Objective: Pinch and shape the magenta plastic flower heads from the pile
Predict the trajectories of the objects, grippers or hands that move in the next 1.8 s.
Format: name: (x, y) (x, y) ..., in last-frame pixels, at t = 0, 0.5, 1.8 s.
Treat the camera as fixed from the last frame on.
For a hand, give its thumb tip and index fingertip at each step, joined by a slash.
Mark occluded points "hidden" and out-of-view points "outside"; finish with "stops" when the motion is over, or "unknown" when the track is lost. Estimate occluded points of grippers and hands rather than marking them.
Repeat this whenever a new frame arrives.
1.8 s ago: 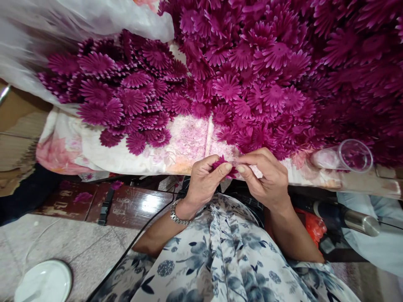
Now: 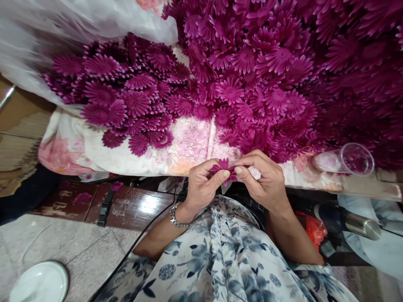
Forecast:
left hand: (229, 172)/(226, 175) (227, 169)/(218, 184) (219, 166)/(219, 173)
right hand: (237, 169)/(236, 169) (229, 174)/(228, 172) (266, 158)/(264, 159)

